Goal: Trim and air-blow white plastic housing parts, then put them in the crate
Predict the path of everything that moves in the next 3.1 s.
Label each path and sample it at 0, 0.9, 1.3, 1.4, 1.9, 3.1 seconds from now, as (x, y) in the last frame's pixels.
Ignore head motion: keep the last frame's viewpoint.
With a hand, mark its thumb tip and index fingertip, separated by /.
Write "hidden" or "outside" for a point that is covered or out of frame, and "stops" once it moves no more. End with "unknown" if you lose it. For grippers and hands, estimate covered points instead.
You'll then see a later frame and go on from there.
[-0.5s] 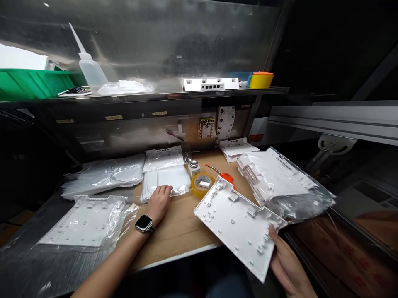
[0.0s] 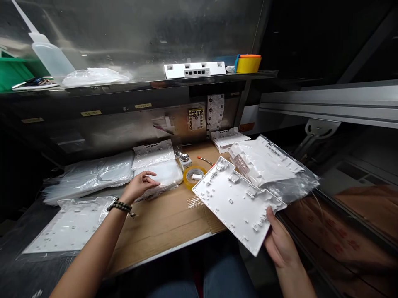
white plastic housing: (238, 204) (185, 200) (177, 197) (177, 197) (180, 194) (184, 218)
left hand: (160, 183)/(155, 176) (160, 179)/(157, 173) (152, 171)/(150, 168) (149, 167)/(149, 161) (155, 168)/(166, 151) (160, 247)/(166, 214)
right hand: (266, 205)/(256, 199) (209, 203)/(207, 200) (193, 204)/(194, 191) (193, 203)/(194, 192) (195, 212)/(195, 197) (211, 220)/(202, 208)

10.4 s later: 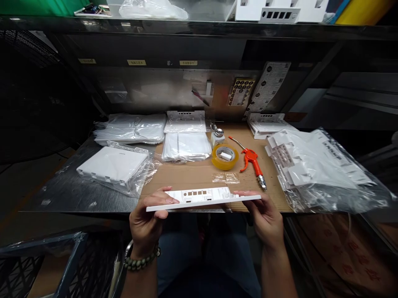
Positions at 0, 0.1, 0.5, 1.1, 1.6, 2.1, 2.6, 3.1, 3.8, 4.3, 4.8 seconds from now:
white plastic housing: (203, 199) (201, 199) (169, 187) (175, 182) (176, 184) (177, 182) (185, 183) (203, 174) (182, 175) (177, 175) (169, 176)
small white wiping pad: (226, 156) (226, 156) (226, 154) (192, 173) (194, 174) (182, 192) (262, 155) (262, 171) (190, 199) (157, 219) (230, 177)
left hand: (168, 212)/(169, 206) (175, 210)/(173, 201) (161, 202)/(160, 197) (172, 201)/(171, 194) (174, 202)/(176, 196) (174, 201)/(178, 196) (168, 198)/(165, 194) (128, 206)/(149, 169) (154, 167)/(172, 155) (154, 169)/(174, 159) (127, 176)/(146, 163)
right hand: (243, 202)/(244, 194) (243, 199)/(243, 192) (225, 152)/(225, 153) (198, 177)/(193, 171) (196, 180)/(191, 176) (192, 185)/(188, 182) (268, 151)/(267, 149) (270, 164)/(254, 166) (197, 201)/(193, 194) (161, 222)/(155, 219) (231, 178)/(232, 177)

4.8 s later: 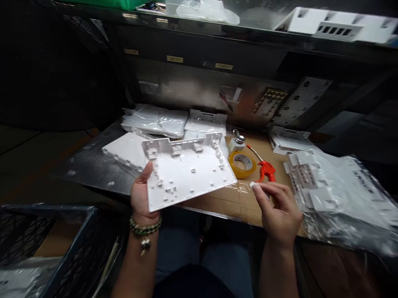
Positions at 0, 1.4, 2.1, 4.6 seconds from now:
white plastic housing: (188, 171) (191, 198) (213, 191) (204, 182)
small white wiping pad: (254, 185) (257, 159) (229, 159) hidden
left hand: (152, 163)/(169, 154) (154, 182)/(166, 167) (207, 182)/(194, 160) (160, 164)/(187, 158)
right hand: (254, 187)/(255, 186) (255, 162)/(252, 161) (233, 167)/(233, 163) (252, 161)/(251, 157)

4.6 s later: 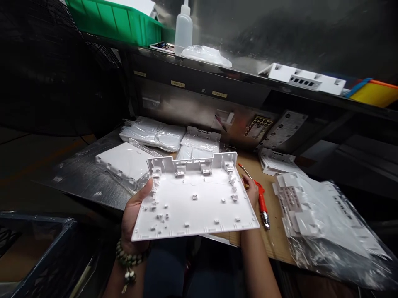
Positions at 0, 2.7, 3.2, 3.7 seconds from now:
orange air blow gun: (260, 193) hidden (273, 194) (272, 198)
white plastic housing: (194, 199) hidden hidden (199, 228)

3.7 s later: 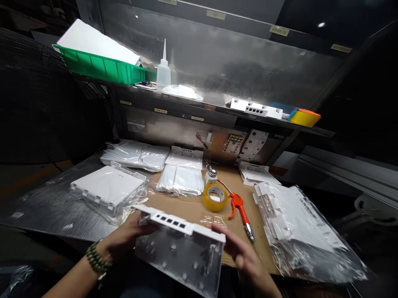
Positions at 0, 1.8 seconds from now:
left hand: (157, 229)/(159, 221) (185, 184)/(186, 186)

